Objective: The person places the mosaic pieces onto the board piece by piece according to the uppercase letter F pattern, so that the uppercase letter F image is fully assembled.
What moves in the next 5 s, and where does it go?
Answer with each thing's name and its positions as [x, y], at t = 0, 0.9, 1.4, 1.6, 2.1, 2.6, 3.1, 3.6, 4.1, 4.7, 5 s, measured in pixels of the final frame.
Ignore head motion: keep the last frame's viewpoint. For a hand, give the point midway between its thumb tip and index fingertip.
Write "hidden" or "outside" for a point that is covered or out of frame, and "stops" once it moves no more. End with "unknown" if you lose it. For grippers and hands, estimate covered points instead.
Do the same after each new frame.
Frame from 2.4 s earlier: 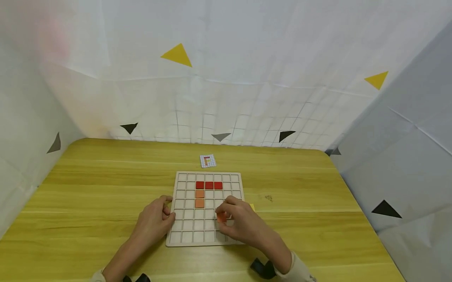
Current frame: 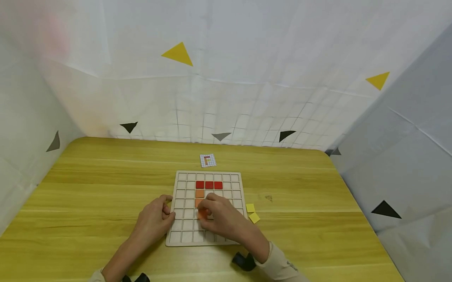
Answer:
right hand: [204, 215] [200, 215] [201, 216] [201, 217] [208, 220] [219, 223] [230, 225] [238, 223] [246, 225] [253, 226] [255, 229]

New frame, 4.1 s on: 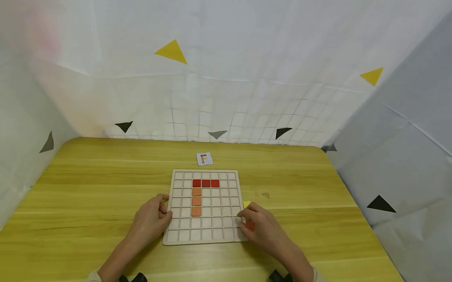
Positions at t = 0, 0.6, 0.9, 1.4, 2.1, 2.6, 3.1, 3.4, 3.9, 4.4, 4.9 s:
orange square tile: [251, 226] [251, 226] [251, 226] [252, 226] [251, 228] [252, 229] [252, 227] [246, 226] [237, 225] [228, 225] [220, 228]
right hand: [243, 222] [250, 223] [252, 226] [251, 231] [253, 233] [255, 233] [255, 231] [250, 231] [241, 231] [231, 230] [224, 232]

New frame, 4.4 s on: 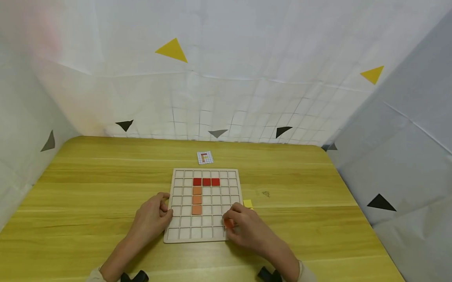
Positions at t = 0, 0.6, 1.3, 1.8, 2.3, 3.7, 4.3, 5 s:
orange square tile: [229, 223] [221, 226] [214, 224] [209, 224] [206, 224] [195, 221] stops
right hand: [232, 228] [224, 230] [217, 228] [212, 228] [208, 228] [198, 224] stops

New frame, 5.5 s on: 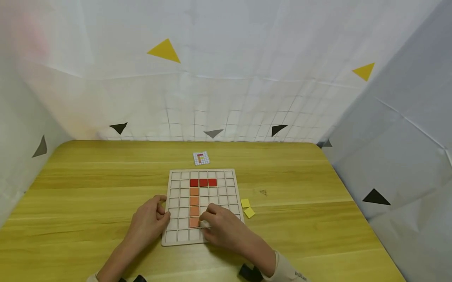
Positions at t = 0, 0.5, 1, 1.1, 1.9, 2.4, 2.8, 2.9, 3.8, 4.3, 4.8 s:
right hand: [207, 227] [216, 226] [223, 227] [225, 227] [238, 227] [246, 222] [252, 218] stops

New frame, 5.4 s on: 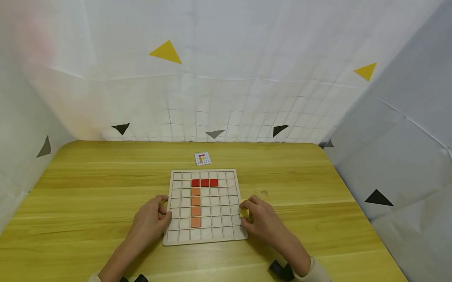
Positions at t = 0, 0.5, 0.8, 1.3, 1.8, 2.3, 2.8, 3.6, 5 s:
yellow square tile: [244, 212] [238, 212] [236, 211] [229, 210] [224, 209] [219, 208] [216, 207] [209, 204] [205, 201]
right hand: [247, 215] [241, 214] [238, 213] [232, 213] [225, 211] [220, 210] [217, 209] [211, 205] [208, 203]

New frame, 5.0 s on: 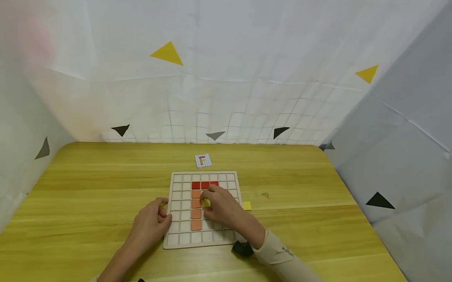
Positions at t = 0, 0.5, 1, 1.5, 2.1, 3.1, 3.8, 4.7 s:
right hand: [208, 206] [209, 208] [217, 209] [226, 209] [236, 209] [248, 206] stops

